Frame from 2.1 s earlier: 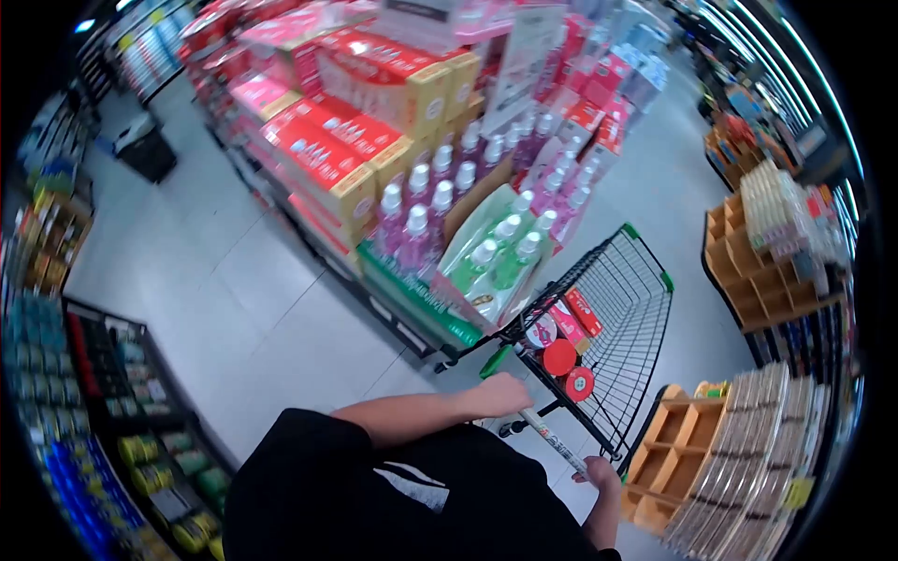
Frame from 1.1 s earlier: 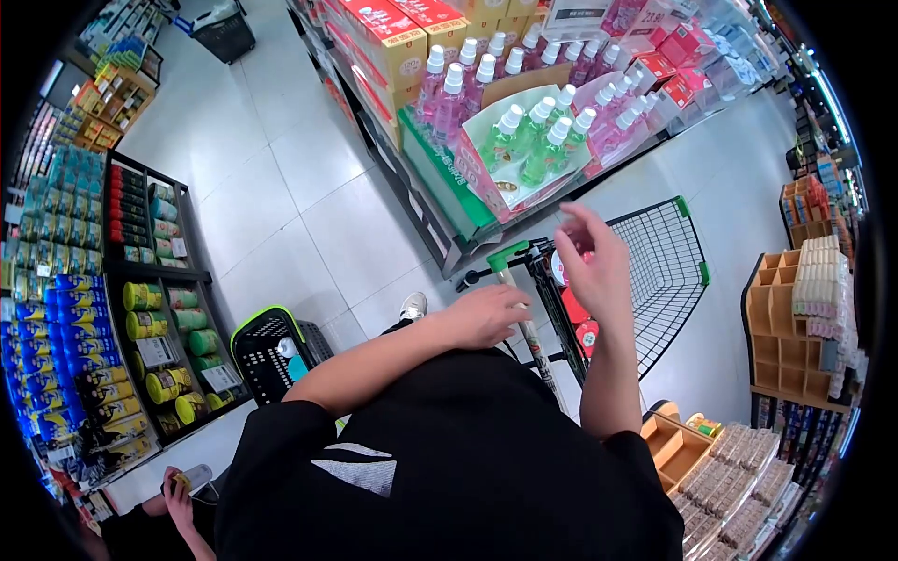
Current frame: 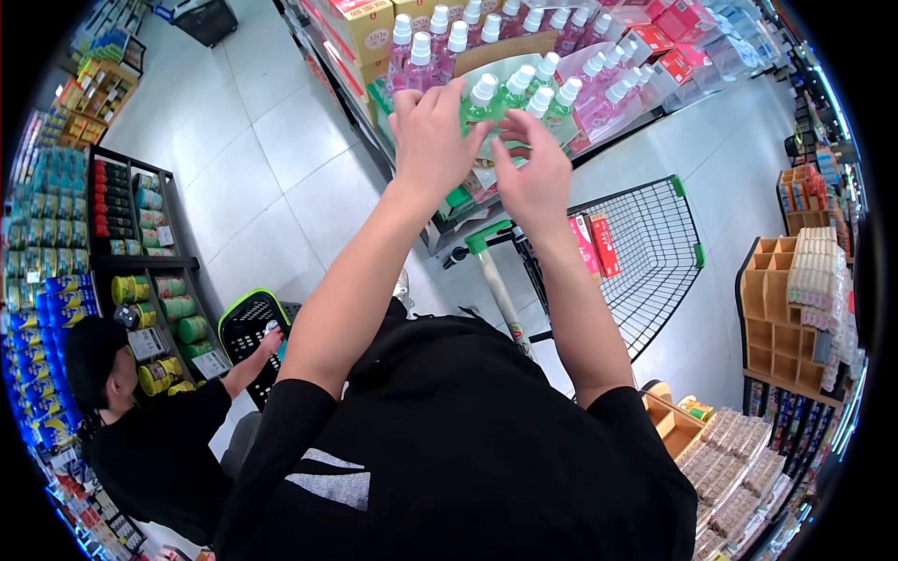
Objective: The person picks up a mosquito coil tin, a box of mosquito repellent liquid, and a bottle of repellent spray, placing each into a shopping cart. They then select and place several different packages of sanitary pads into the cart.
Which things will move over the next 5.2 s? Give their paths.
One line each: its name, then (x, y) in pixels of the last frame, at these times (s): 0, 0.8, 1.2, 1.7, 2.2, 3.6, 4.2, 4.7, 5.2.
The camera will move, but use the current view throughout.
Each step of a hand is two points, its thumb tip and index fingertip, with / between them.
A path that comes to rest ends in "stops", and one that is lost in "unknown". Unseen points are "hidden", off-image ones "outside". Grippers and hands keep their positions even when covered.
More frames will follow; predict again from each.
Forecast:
green repellent spray bottle: (476, 109) (471, 115) (495, 122) (535, 223) (507, 238) (466, 277) (603, 300) (657, 328) (635, 296)
left hand: (481, 126)/(465, 85) (479, 139)/(462, 95) (490, 150)/(479, 102) (519, 207)/(535, 209) (482, 213)/(520, 225) (468, 260)/(462, 235) (567, 271)/(570, 254) (595, 340)/(616, 302) (526, 310)/(538, 307)
right hand: (495, 143)/(509, 112) (473, 136)/(477, 110) (487, 153)/(506, 123) (525, 271)/(553, 212) (524, 283)/(529, 221) (469, 327)/(494, 253) (582, 325)/(551, 286) (580, 334)/(609, 312) (615, 294)/(620, 301)

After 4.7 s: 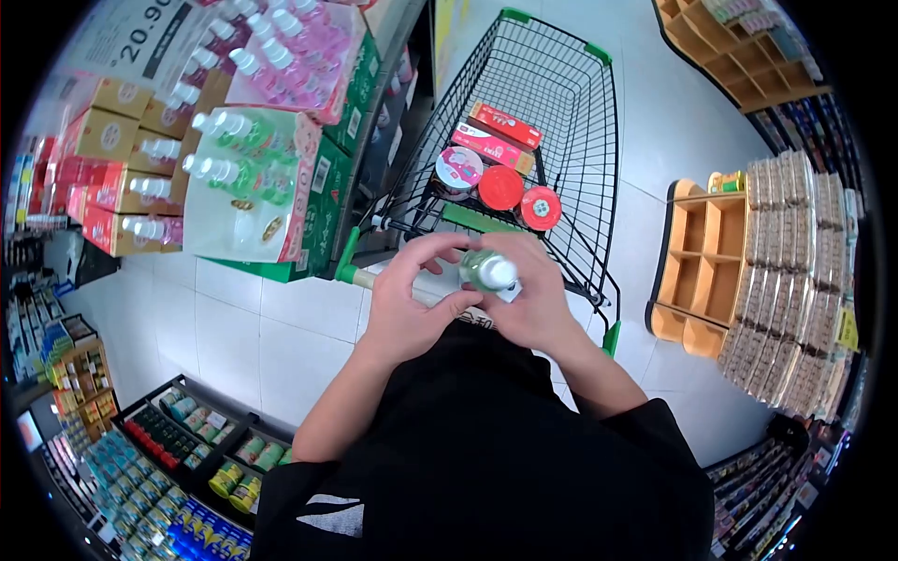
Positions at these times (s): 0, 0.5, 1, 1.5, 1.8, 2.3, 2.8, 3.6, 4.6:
black wire shopping cart with green trim: (512, 161) (516, 168) (515, 154) (521, 147) (520, 135) (526, 134) (541, 105) (525, 49) (538, 25)
green repellent spray bottle: (487, 271) (561, 150) (535, 169) (535, 166) (535, 166) hidden hidden hidden hidden
left hand: (479, 296)/(464, 242) (440, 283)/(447, 271) (438, 294)/(443, 280) (439, 289)/(446, 275) (438, 277)/(447, 266) (448, 267)/(447, 264) (488, 215)/(485, 213) (518, 119)/(513, 114) (516, 69)/(508, 73)
right hand: (472, 291)/(478, 248) (549, 161)/(561, 161) (528, 176)/(539, 177) (538, 175)/(548, 173) (569, 201)/(576, 186) (569, 291)/(581, 270) (601, 237)/(605, 224) (628, 140)/(625, 134) (616, 102)/(613, 100)

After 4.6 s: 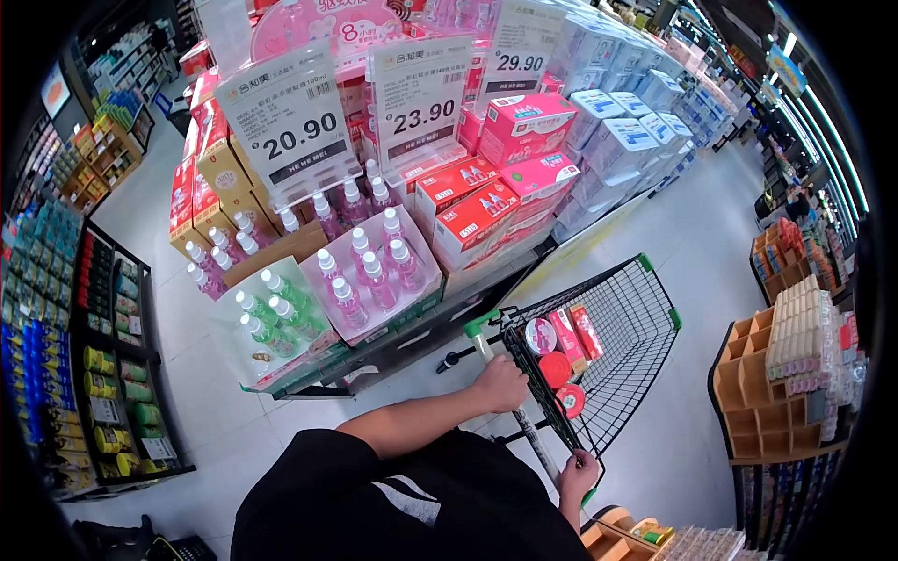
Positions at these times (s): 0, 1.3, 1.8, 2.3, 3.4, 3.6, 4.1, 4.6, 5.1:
pink repellent spray bottle: (407, 268) (407, 268) (402, 266) (408, 266) (430, 307) (436, 328) (458, 342) (519, 365) (617, 405)
left hand: (518, 392)/(512, 389) (411, 338)/(410, 317) (405, 322)/(399, 292) (409, 324)/(393, 284) (453, 343)/(429, 307) (442, 342)/(453, 319) (466, 363)/(474, 337) (493, 360)/(502, 336) (539, 424)/(571, 410)
right hand: (576, 457)/(576, 453) (397, 275)/(409, 234) (396, 276)/(404, 247) (407, 272)/(416, 245) (433, 291)/(441, 272) (464, 294)/(448, 283) (476, 319)/(459, 301) (499, 393)/(487, 379) (544, 431)/(574, 403)

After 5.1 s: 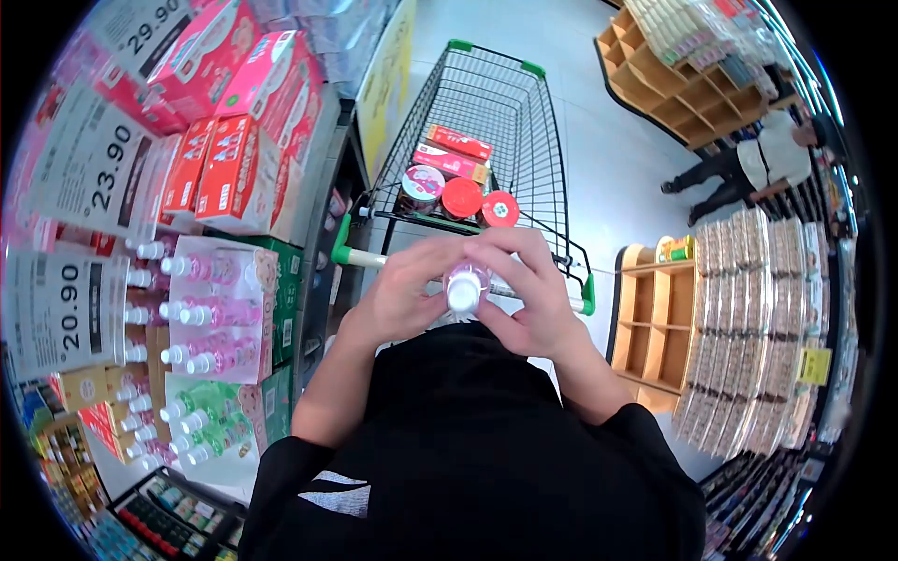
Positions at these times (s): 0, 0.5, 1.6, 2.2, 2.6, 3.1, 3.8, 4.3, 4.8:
black wire shopping cart with green trim: (477, 161) (477, 161) (483, 145) (494, 133) (505, 132) (511, 129) (497, 89) (500, 61) (503, 30)
pink repellent spray bottle: (466, 285) (602, 183) (505, 154) (513, 145) stops
left hand: (463, 292)/(479, 252) (517, 277)/(519, 228) (438, 258)/(437, 245) (433, 242)/(437, 232) (439, 234)/(438, 228) (444, 224)/(437, 227) (458, 175)/(450, 183) (469, 132)/(461, 139) (481, 98)/(469, 109)
right hand: (472, 300)/(467, 254) (518, 245)/(532, 214) (496, 173)/(502, 173) (491, 199)/(498, 198) (542, 213)/(545, 198) (560, 238)/(560, 226) (549, 200)/(548, 198) (548, 160)/(547, 159) (558, 121)/(557, 120)

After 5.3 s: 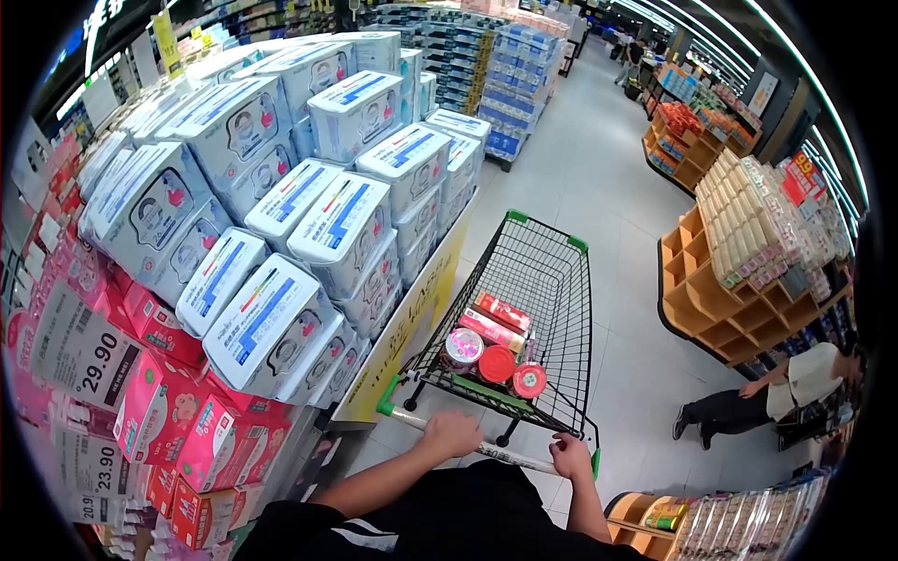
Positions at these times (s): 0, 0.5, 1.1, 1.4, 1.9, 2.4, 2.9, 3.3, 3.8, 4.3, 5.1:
black wire shopping cart with green trim: (512, 323) (516, 305) (525, 293) stops
light blue sanitary pad package: (267, 325) (267, 325) (267, 325) (267, 325) (267, 325) (266, 324) (257, 328) (339, 387) (386, 371) (400, 356) (408, 360)
left hand: (478, 431)/(464, 433) (499, 394)/(488, 395) (513, 366)/(502, 367) (515, 369)/(507, 368) (475, 383)/(470, 367) (411, 411)/(403, 398) (300, 417)/(249, 422) (381, 465)/(256, 424) (351, 440)/(309, 404) (358, 419)/(337, 390) (415, 428)/(318, 388)
right hand: (552, 446)/(555, 438) (556, 420)/(553, 421) (570, 388)/(569, 390) (564, 381)/(564, 379) (474, 307)/(455, 290) (307, 323)/(259, 283) (292, 332)/(229, 316) (397, 404)/(314, 365) (449, 367)/(385, 287) (454, 333)/(406, 285) (465, 374)/(411, 282)

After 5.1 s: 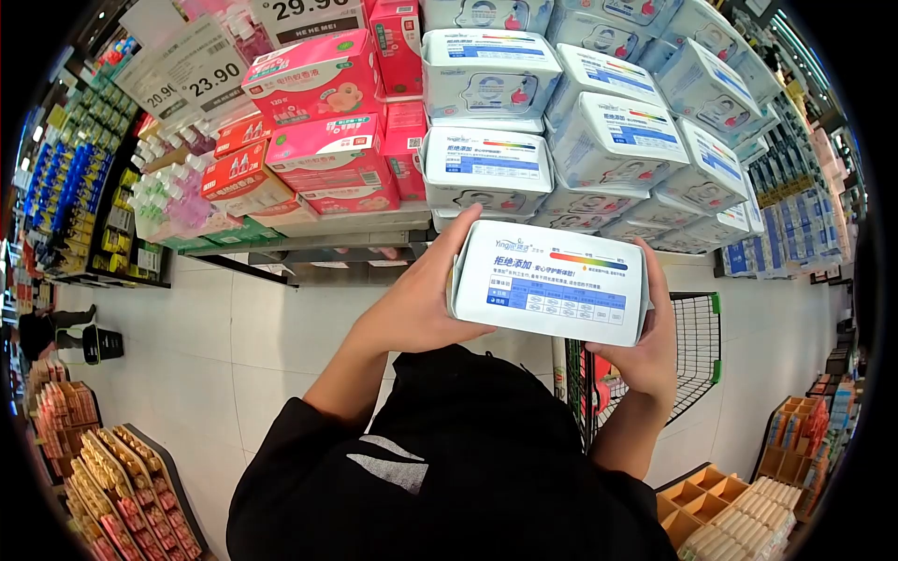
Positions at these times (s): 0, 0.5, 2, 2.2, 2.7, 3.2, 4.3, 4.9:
light blue sanitary pad package: (549, 282) (550, 296) (660, 422) (663, 428) (676, 390) (649, 385) (685, 390) (685, 390)
left hand: (493, 327)/(476, 208) (498, 332)/(500, 226) (606, 403)/(656, 400) (600, 414)/(650, 408) (583, 384)/(598, 375) (583, 378)/(592, 373) (588, 368)/(589, 359) (623, 386)/(612, 378)
right hand: (582, 347)/(632, 240) (586, 357)/(636, 253) (616, 443)/(674, 406) (617, 447)/(667, 418) (668, 388)/(693, 398) (644, 374)/(657, 394) (585, 467)/(607, 463) (627, 468)/(638, 467)

